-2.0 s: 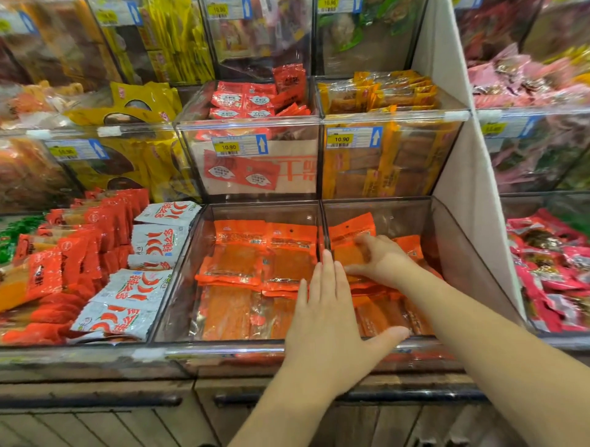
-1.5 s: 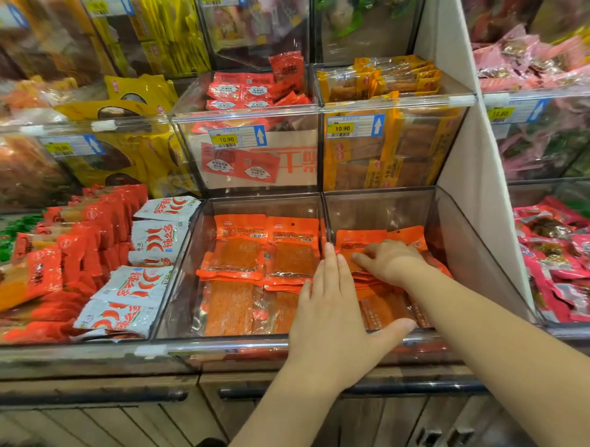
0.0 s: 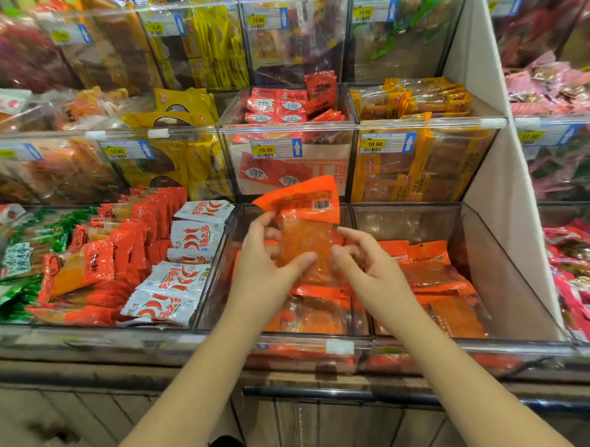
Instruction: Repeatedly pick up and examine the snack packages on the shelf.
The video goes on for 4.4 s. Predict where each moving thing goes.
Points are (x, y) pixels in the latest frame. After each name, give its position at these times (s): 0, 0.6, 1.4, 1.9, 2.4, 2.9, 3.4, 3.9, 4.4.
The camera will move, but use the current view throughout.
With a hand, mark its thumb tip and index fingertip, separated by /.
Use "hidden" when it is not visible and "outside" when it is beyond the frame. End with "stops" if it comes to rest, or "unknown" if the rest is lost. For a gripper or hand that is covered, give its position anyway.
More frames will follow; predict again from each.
orange snack packet: (305, 238) (319, 237) (329, 238) (317, 237) (319, 234) (324, 244) (435, 250) (442, 257) (442, 261)
left hand: (317, 257)/(279, 214) (299, 258)/(304, 247) (298, 260)/(291, 238) (304, 261)/(313, 246) (299, 259)/(302, 239) (308, 264)/(301, 244) (405, 299)/(370, 252) (451, 328)/(374, 252) (393, 314)/(382, 275)
right hand: (336, 251)/(335, 235) (352, 248)/(338, 254) (363, 242)/(344, 249) (348, 253)/(349, 230) (347, 255)/(343, 248) (337, 261)/(359, 210) (445, 246)/(437, 236) (410, 264)/(435, 252) (423, 252)/(431, 255)

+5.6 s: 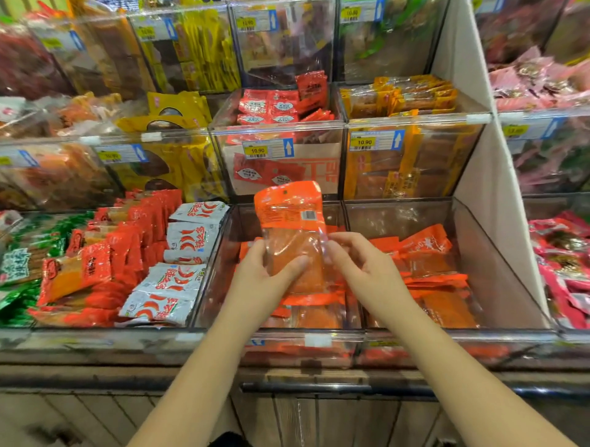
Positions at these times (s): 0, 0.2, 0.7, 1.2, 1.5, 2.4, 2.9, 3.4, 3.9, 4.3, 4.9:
orange snack packet: (297, 243) (313, 247) (312, 244) (314, 241) (328, 238) (310, 234) (310, 236) (310, 243) (416, 244) (418, 254) (415, 254)
left hand: (306, 256)/(293, 246) (294, 254)/(297, 249) (284, 250)/(297, 247) (285, 253)/(297, 248) (293, 257)/(292, 242) (285, 253)/(291, 239) (285, 258)/(291, 241) (292, 263)/(292, 249) (426, 311)/(370, 251) (437, 318)/(373, 256) (304, 257)/(297, 254)
right hand: (330, 247)/(328, 241) (343, 247)/(340, 245) (341, 248)/(335, 244) (336, 254)/(328, 247) (343, 245)/(338, 236) (340, 252)/(334, 244) (341, 250)/(335, 252) (322, 266)/(331, 216) (418, 248)/(415, 240) (396, 261)/(420, 249) (346, 247)/(351, 229)

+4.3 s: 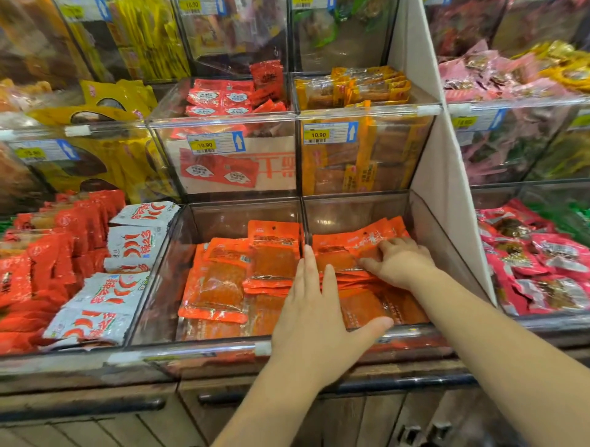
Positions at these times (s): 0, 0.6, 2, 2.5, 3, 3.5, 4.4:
orange snack packet: (273, 254) (270, 253) (255, 245) (259, 247) (261, 241) (268, 228) (253, 238)
left hand: (389, 317)/(328, 254) (259, 258)/(254, 255) (237, 254)/(239, 253) (230, 252)/(239, 253) (229, 251)/(246, 259) (263, 271)/(259, 242) (225, 254)/(234, 237)
right hand: (356, 256)/(380, 243) (301, 246)/(308, 226) (280, 248)/(275, 253) (286, 241)/(280, 257) (290, 236)/(282, 251) (288, 237)/(272, 231) (290, 248)/(284, 225)

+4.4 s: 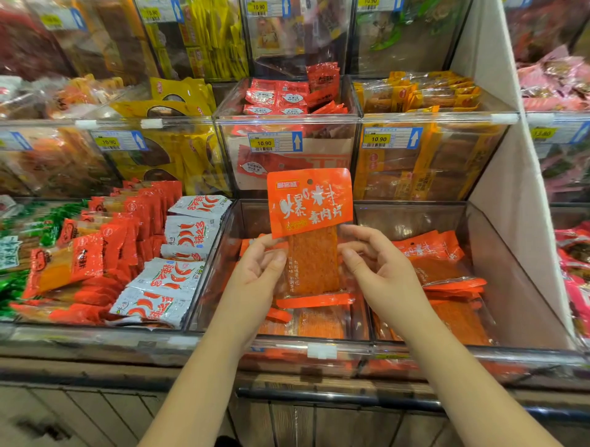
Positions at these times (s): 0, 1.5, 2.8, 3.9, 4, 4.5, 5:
orange snack packet: (313, 238) (390, 258) (396, 249) stops
orange snack packet: (262, 247) (262, 247) (260, 257) (311, 252) (311, 249) (320, 244) (314, 240)
left hand: (282, 252)/(292, 235) (438, 331)/(370, 250) (257, 251)/(242, 240) (285, 255)/(292, 249) (284, 255)/(293, 250) (293, 265)/(287, 244) (294, 262)/(303, 253)
right hand: (347, 251)/(342, 228) (371, 263)/(387, 257) (334, 257)/(358, 227) (338, 250)/(331, 244) (340, 250)/(332, 244) (348, 245)/(340, 241) (347, 247)/(353, 222)

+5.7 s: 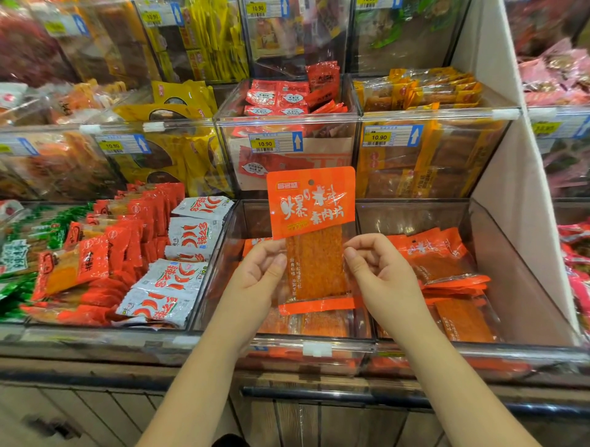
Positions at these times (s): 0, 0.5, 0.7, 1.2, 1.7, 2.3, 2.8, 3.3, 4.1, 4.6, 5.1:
orange snack packet: (314, 240) (318, 252) (370, 232) (403, 290) (406, 294) (413, 288) stops
orange snack packet: (321, 263) (321, 263) (321, 263) (321, 263) (321, 263) (320, 257) (318, 255) (308, 244) (306, 245) (306, 244) (312, 241)
left hand: (284, 256)/(295, 247) (290, 261)/(296, 253) (289, 262)/(293, 258) (447, 339)/(372, 255) (422, 335)/(384, 269) (333, 271)/(302, 256) (314, 245)/(300, 240) (293, 257)/(287, 251) (285, 253)/(289, 247) (283, 252)/(290, 245) (301, 264)/(288, 236)
right hand: (349, 252)/(346, 247) (322, 271)/(324, 225) (369, 243)/(377, 205) (414, 331)/(397, 270) (414, 330)/(399, 278) (332, 259)/(361, 225) (341, 253)/(357, 227) (325, 250)/(327, 233) (337, 246)/(327, 246) (339, 247)/(327, 243) (334, 246)/(330, 239)

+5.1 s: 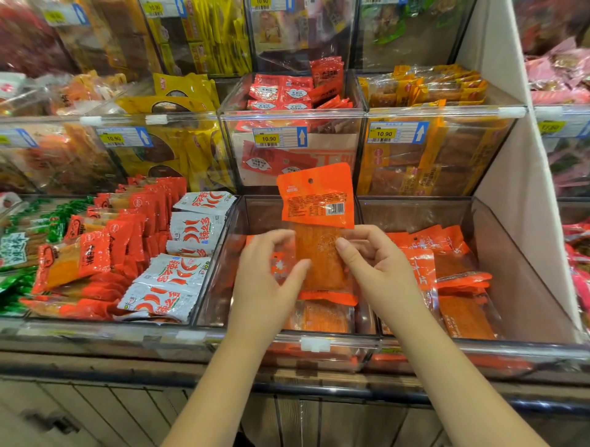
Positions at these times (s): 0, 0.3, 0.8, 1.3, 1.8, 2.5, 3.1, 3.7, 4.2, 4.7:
orange snack packet: (319, 236) (312, 247) (316, 237) (316, 236) (315, 241) (486, 286) (469, 297) (473, 296) stops
orange snack packet: (326, 317) (326, 317) (326, 317) (326, 317) (326, 317) (326, 317) (326, 317) (316, 296) (311, 273) (320, 245)
left hand: (306, 259)/(293, 231) (307, 256)/(308, 237) (290, 248)/(293, 233) (291, 250)/(295, 234) (292, 251)/(296, 236) (445, 319)/(382, 249) (458, 334)/(390, 261) (327, 307)/(296, 288) (300, 269)/(289, 269) (300, 255)/(300, 240)
right hand: (340, 242)/(335, 235) (342, 241)/(336, 231) (345, 243)/(339, 234) (346, 241)/(339, 242) (342, 242)/(339, 231) (462, 289)/(465, 261) (467, 315)/(463, 289) (343, 259)/(360, 226) (348, 249)/(359, 224) (339, 249)/(343, 240)

